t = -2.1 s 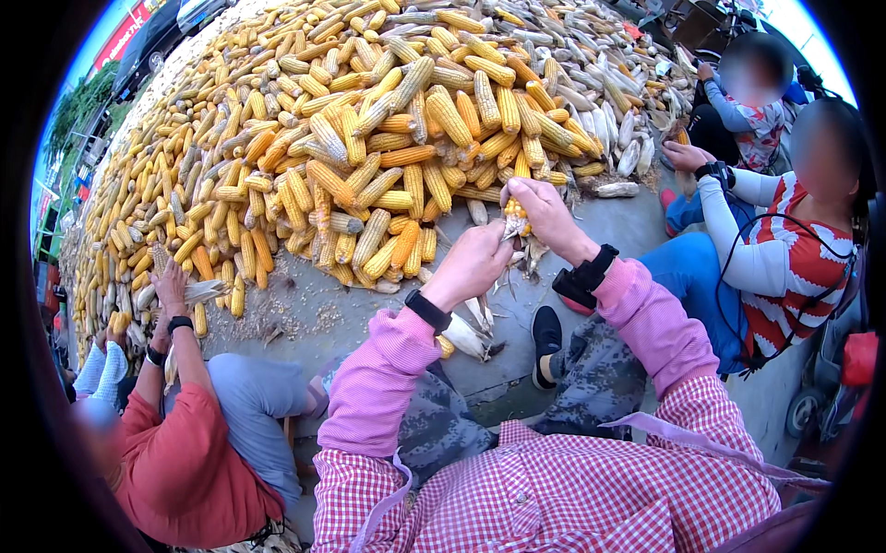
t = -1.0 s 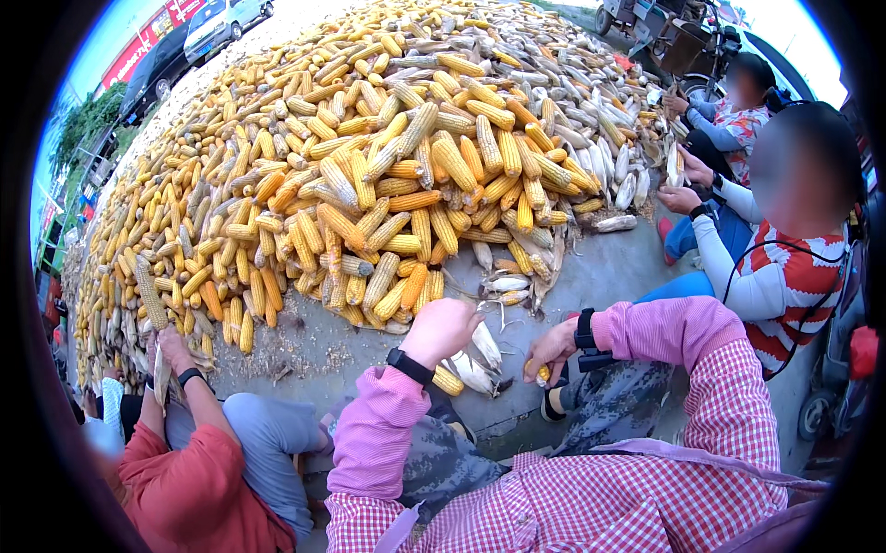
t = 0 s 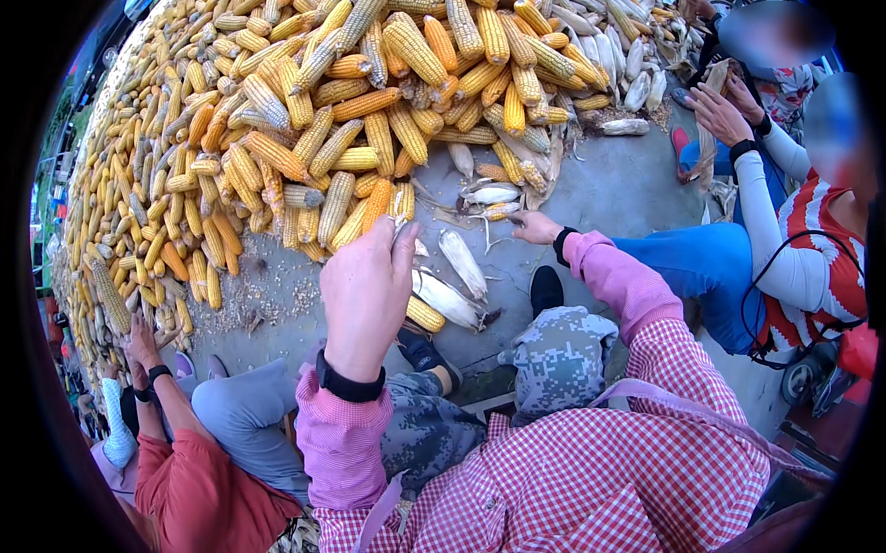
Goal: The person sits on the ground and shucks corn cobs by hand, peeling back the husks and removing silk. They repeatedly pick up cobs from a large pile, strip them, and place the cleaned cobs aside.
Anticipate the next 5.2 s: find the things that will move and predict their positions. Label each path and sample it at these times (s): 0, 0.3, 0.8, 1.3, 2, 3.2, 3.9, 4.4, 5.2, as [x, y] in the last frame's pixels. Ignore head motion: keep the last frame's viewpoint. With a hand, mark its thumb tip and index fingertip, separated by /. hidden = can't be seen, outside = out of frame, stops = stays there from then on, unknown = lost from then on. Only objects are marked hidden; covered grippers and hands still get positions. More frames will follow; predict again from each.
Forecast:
bunch of dry corn husks: [408, 238] [411, 216] [413, 217] [409, 206] [430, 200] hidden hidden hidden hidden
corn ear with pale husk: [491, 195] [491, 195] [491, 195] [491, 188] [466, 168] [485, 169] [461, 161] [437, 175] [466, 146]
small partly husked corn cob: [500, 210] [493, 218] [498, 225] [503, 231] [503, 231] hidden hidden hidden hidden
left hand: [413, 234]/[391, 253] [417, 223]/[393, 246] [430, 218]/[406, 237] [423, 214]/[400, 230] [456, 219]/[440, 192] [483, 153]/[463, 152] [442, 111]/[451, 107] [397, 109]/[407, 107] [435, 102]/[440, 108]
right hand: [513, 234]/[508, 216] [501, 237]/[500, 210] [469, 236]/[467, 216] [488, 191]/[485, 191] [474, 166]/[460, 170] [504, 175]/[511, 151] [495, 158]/[514, 116] [458, 234]/[461, 164] [485, 182]/[500, 163]

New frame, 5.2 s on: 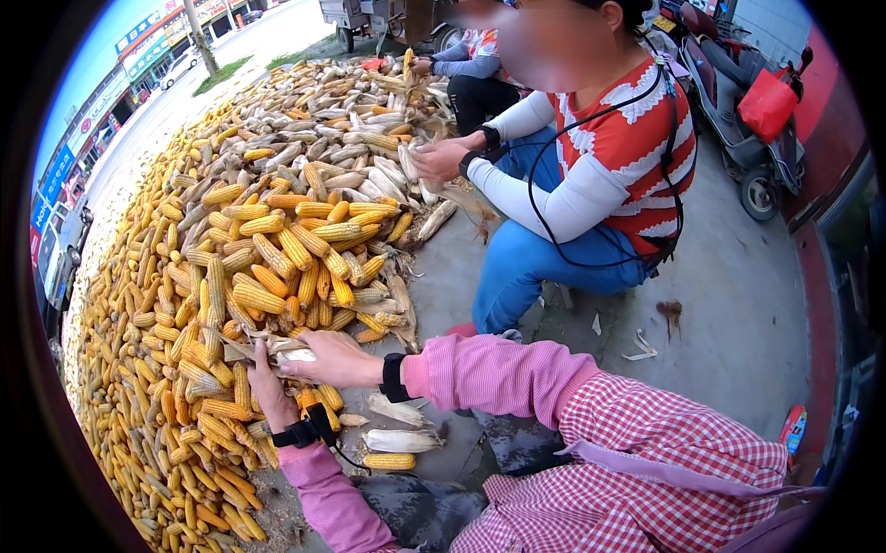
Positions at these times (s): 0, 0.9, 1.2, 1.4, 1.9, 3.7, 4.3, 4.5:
bunch of dry corn husks: hidden hidden hidden [255, 335] [258, 344] [292, 343] stops
corn ear with pale husk: [288, 351] [291, 340] [297, 337] [290, 340] [295, 336] [305, 319] [320, 316] [320, 318]
left hand: [259, 340]/[268, 339] [286, 341]/[283, 334] [293, 342]/[287, 340] [283, 345]/[282, 346] [284, 338]/[279, 329] [325, 339]/[310, 329] [329, 347]/[320, 330] [328, 349]/[319, 332]
right hand: [289, 369]/[305, 349] [295, 335]/[303, 327] [302, 334]/[307, 327] [298, 336]/[301, 328] [302, 317]/[304, 313] [304, 279]/[295, 278] [315, 276]/[305, 277] [318, 277]/[309, 278]

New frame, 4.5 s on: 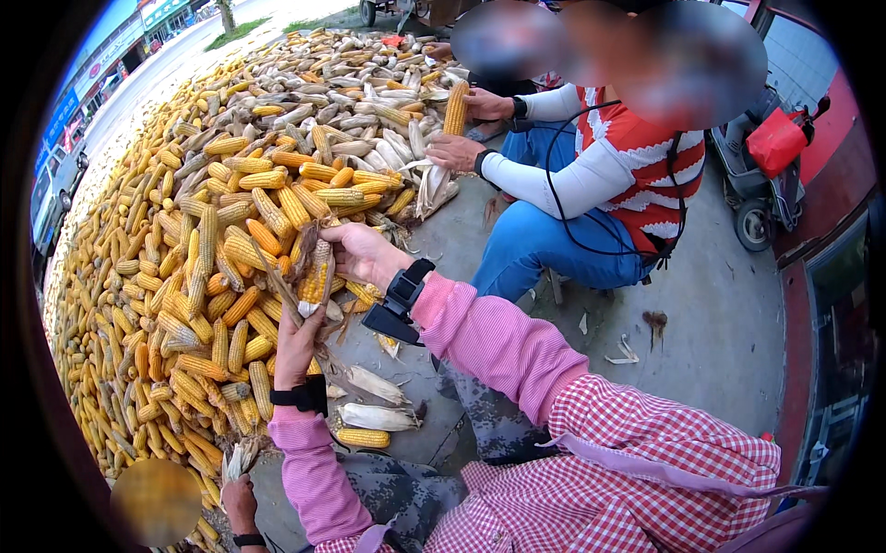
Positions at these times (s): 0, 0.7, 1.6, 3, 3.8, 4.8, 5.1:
bunch of dry corn husks: [282, 290] [306, 303] [277, 336] [242, 345] [249, 335] [237, 328] [248, 323]
corn ear with pale husk: [316, 274] [276, 263] [246, 297] [329, 316] [296, 327] [375, 231] [441, 348]
left hand: [320, 307]/[312, 289] [269, 282]/[293, 267] [266, 313]/[265, 309] [244, 317]/[258, 331] [265, 313]/[267, 314] [252, 305]/[256, 309] [264, 304]/[266, 309]
right hand: [319, 231]/[309, 231] [300, 269]/[290, 263] [282, 307]/[281, 297] [303, 305]/[309, 318] [283, 334]/[286, 317] [369, 241]/[358, 237] [443, 350]/[445, 354]

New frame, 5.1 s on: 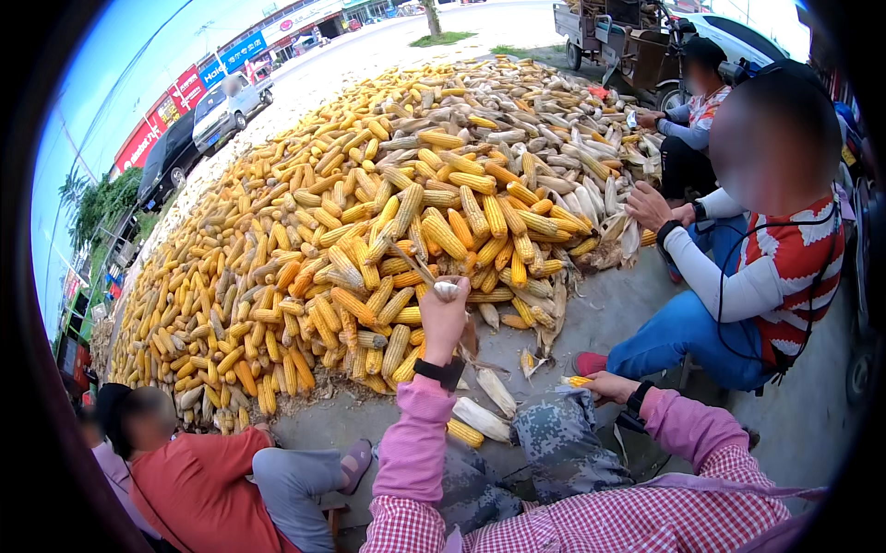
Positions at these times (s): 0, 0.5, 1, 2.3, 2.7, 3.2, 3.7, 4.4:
bunch of dry corn husks: [444, 289] [449, 301] [489, 314] [529, 285] [589, 330] [682, 437] [667, 487] [725, 485]
corn ear with pale husk: [580, 382] [416, 29] [467, 26] hidden hidden hidden hidden hidden
left hand: [467, 280]/[465, 285] [471, 283]/[475, 295] [461, 284]/[474, 284] [538, 297]/[519, 267] [494, 279]/[506, 271] [475, 288]/[489, 285] [463, 298]/[476, 296] [441, 312]/[453, 310]
right hand: [577, 385]/[576, 390] [537, 178]/[509, 161] [505, 320]/[498, 327] [518, 298]/[518, 301] [586, 352]/[587, 355] [674, 449]/[673, 450] [658, 493]/[657, 497] [732, 460]/[727, 467]

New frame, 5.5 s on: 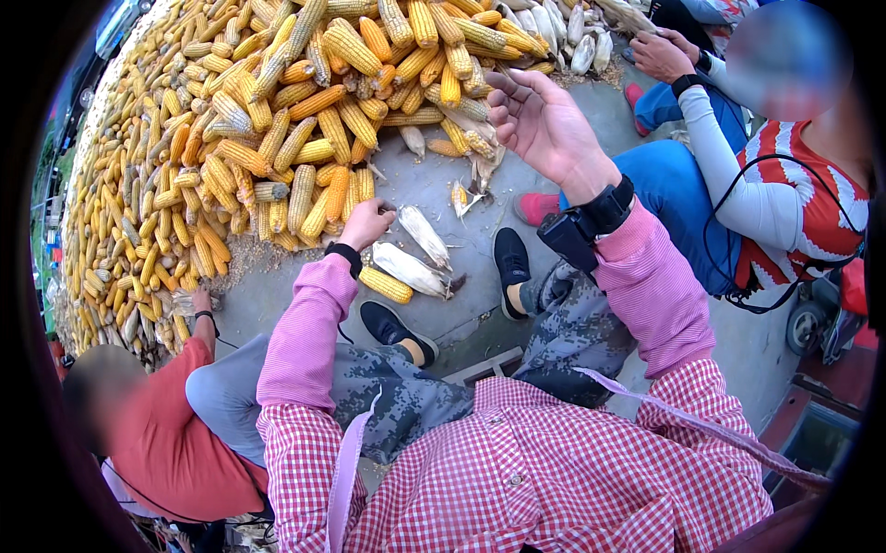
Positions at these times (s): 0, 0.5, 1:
left hand: [395, 215]/[392, 212] [414, 259]/[379, 256] [388, 281]/[365, 293]
right hand: [519, 75]/[490, 83] [497, 116]/[470, 127] [480, 120]/[455, 133]

